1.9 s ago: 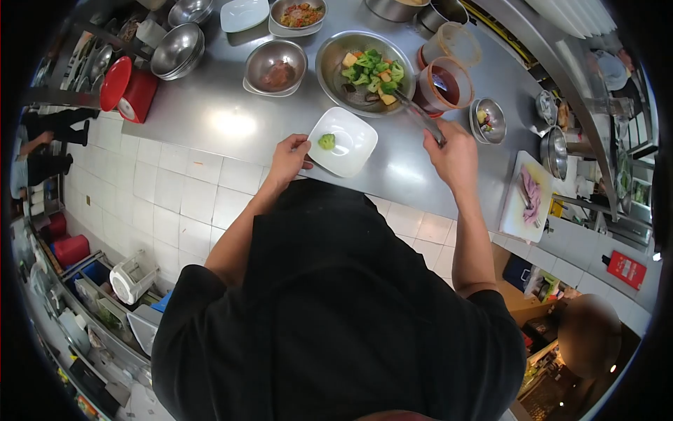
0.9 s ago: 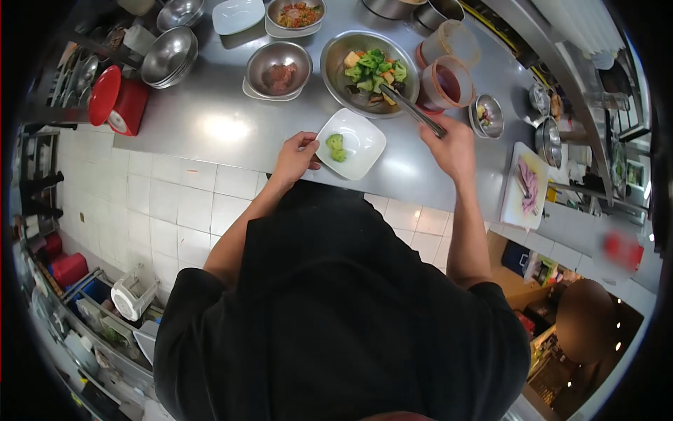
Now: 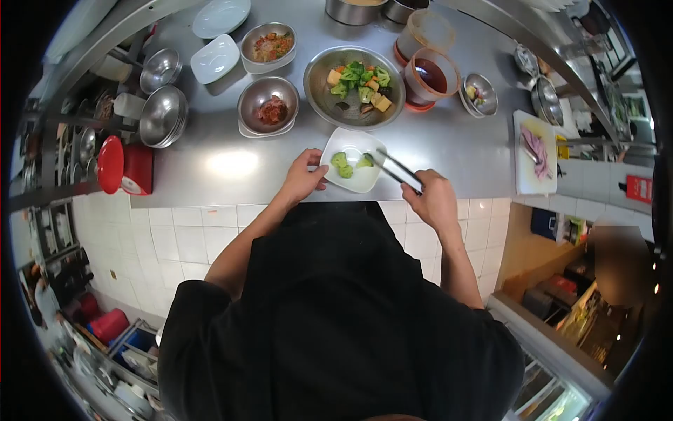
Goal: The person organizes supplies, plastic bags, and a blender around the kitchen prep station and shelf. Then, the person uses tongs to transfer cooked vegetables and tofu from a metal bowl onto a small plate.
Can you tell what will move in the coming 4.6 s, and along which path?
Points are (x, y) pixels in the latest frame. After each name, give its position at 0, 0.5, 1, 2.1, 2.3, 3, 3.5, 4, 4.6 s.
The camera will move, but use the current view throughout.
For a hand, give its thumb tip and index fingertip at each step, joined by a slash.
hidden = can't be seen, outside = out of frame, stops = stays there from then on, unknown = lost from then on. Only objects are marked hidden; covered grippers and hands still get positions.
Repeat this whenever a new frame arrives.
small white square plate: (352, 160) (357, 160) (356, 159) (339, 159) stops
metal tongs: (397, 172) (403, 84) (373, 160) (403, 145) (370, 90) (382, 166) (382, 90) (390, 87) (376, 88)
broccoli floret: (365, 160) (352, 167) stops
broccoli floret: (382, 77) (393, 79) (350, 152) (329, 151) stops
broccoli floret: hidden hidden hidden (353, 85) (353, 82) (359, 151) (361, 162) stops
left hand: (327, 166)/(324, 157) (332, 177)/(325, 164) (334, 179)/(326, 169) (323, 184)/(312, 171) stops
right hand: (407, 186)/(419, 183) (418, 96)/(422, 89) (388, 176)/(391, 165) (408, 158)/(422, 146) (383, 103)/(396, 97) (393, 182)/(402, 169) (385, 98)/(395, 85) (400, 102)/(410, 90) (394, 101)/(397, 90)

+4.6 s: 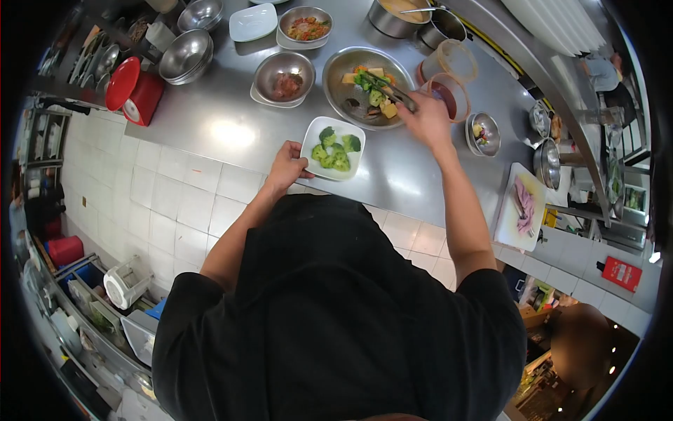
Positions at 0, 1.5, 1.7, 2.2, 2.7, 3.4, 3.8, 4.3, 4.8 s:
metal tongs: (389, 92) (393, 146) (398, 147) (364, 153) (365, 165) (388, 164) (408, 99) (356, 168) (370, 160)
broccoli floret: (363, 80) (365, 112) (367, 108) (336, 139) stops
right hand: (401, 107)/(408, 100) (395, 164)/(401, 159) (399, 168)/(406, 160) (388, 178)/(389, 161) (375, 179)/(382, 169) (387, 167)/(399, 158) (410, 111)/(422, 113) (366, 180)/(370, 181) (377, 175)/(385, 172)

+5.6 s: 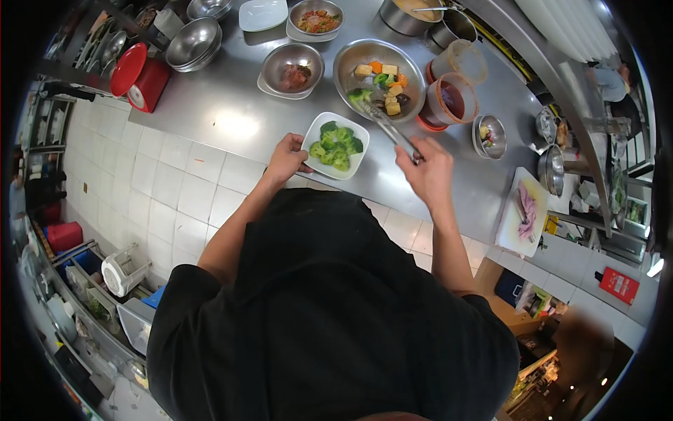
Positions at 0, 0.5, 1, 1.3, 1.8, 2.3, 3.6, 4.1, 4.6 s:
metal tongs: (393, 131) (363, 167) (400, 98) (396, 101) (390, 105) (364, 171) (406, 126) (377, 175) (384, 165)
broccoli floret: (360, 97) (341, 151) (340, 151) hidden hidden hidden hidden hidden hidden
broccoli floret: (381, 80) (381, 80) (381, 80) (381, 80) (381, 80) (381, 80) (381, 80) (381, 156) (416, 167)
left hand: (306, 155)/(306, 142) (305, 156)/(306, 142) (306, 156)/(305, 142) (306, 158)/(305, 145) (306, 158)/(305, 144) (305, 158)/(304, 144) (305, 157)/(306, 145) (307, 158)/(305, 147) (321, 168)/(314, 159)
right hand: (402, 151)/(411, 147) (367, 182)/(376, 171) (404, 110)/(416, 110) (401, 118)/(415, 115) (399, 127)/(412, 120) (379, 174)/(368, 190) (405, 138)/(417, 133) (388, 199)/(394, 185) (398, 180)/(400, 182)

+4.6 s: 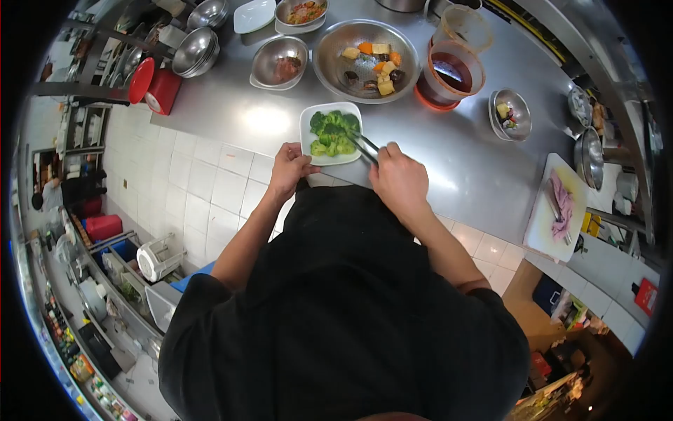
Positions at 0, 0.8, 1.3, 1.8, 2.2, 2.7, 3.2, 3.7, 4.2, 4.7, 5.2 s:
small white square plate: (331, 134) (331, 127) (330, 122) stops
metal tongs: (365, 147) (355, 149) (349, 149) (346, 137) (345, 144) (344, 140) (334, 127) (342, 137) (333, 126) (324, 129) (327, 128)
left hand: (309, 156)/(306, 147) (299, 133)/(301, 125) (298, 116)/(304, 113) (299, 118)/(304, 114) (299, 124)/(302, 119) (299, 127)/(302, 123) (296, 118)/(301, 113) stops
right hand: (383, 164)/(386, 166) (382, 152)/(393, 157) (349, 161)/(363, 160) (344, 151)/(361, 151) (347, 159)/(363, 160) (352, 152)/(367, 150) (343, 143)/(355, 134) (351, 151)/(359, 138) (344, 140)/(357, 135) (341, 142)/(351, 136) (345, 145)/(356, 137)

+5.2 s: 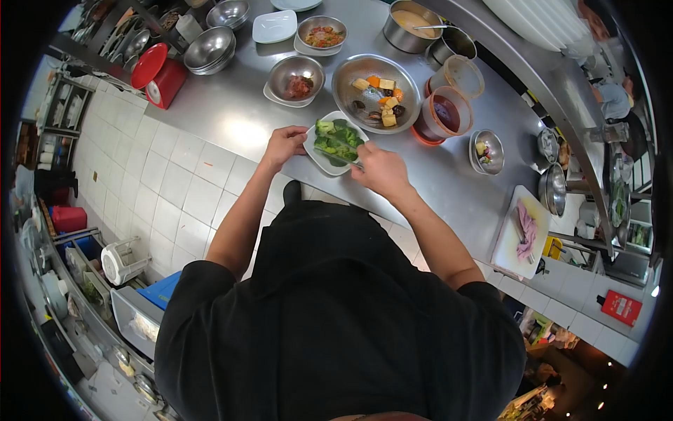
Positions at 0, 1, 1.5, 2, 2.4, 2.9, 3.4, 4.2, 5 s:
metal tongs: (341, 149) (342, 143) (339, 141) (352, 149) (359, 146) (358, 154) (409, 128) (368, 158) (392, 138)
tofu cube: (389, 120) (389, 120) (389, 120) (389, 120) (389, 120) (389, 120) (390, 118) (342, 147) (341, 148)
tofu cube: hidden hidden hidden hidden hidden (387, 112) (387, 112) (387, 112) (371, 117)
left hand: (305, 135)/(309, 131) (305, 138)/(309, 135) (305, 142)/(308, 139) (307, 146)/(309, 141) (307, 153)/(307, 141) (305, 161)/(302, 148) stops
right hand: (355, 167)/(365, 161) (364, 155)/(371, 152) (355, 156)/(365, 151) (355, 161)/(371, 158) (360, 162)/(376, 166) (356, 167)/(370, 167) (404, 150)/(418, 151) (371, 174)/(389, 173) (395, 153)/(407, 157)

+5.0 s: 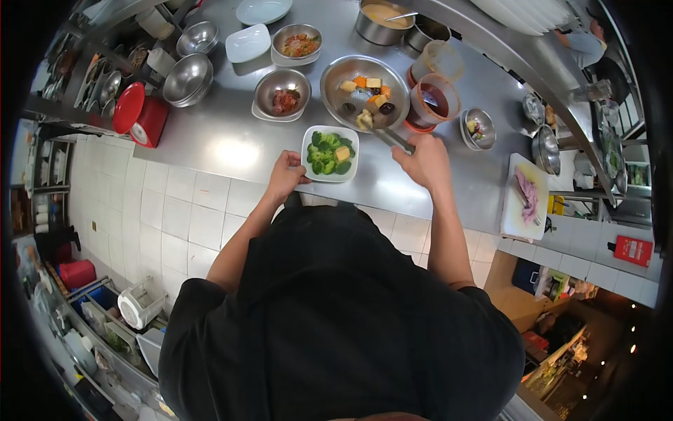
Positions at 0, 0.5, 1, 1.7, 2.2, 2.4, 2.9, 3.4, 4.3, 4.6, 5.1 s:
metal tongs: (391, 137) (373, 153) (393, 115) (391, 134) (366, 118) (355, 163) (346, 160) (383, 90) (364, 167) (399, 123) (388, 153)
tofu cube: (365, 119) (336, 143) stops
tofu cube: (379, 100) (379, 100) (373, 101) (328, 162) stops
tofu cube: (348, 86) (348, 86) (348, 86) (348, 86) (337, 103) (322, 149) stops
tofu cube: (373, 82) (373, 82) (373, 82) (373, 82) (373, 82) (373, 82) (373, 82) (373, 84) (334, 153) stops
dark mushroom: (387, 108) (387, 108) (387, 108) (387, 108) (387, 108) (387, 108) (387, 108) (387, 108) (387, 108) (387, 108) (355, 136)
right hand: (397, 151)/(409, 153) (382, 172)/(397, 170) (400, 134)/(413, 132) (389, 142)/(402, 140) (374, 136)/(386, 132) (358, 173)/(369, 167) (357, 177)/(370, 169) (390, 101)/(402, 95) (372, 185)/(384, 180) (398, 146)/(413, 142) (396, 170)/(408, 168)

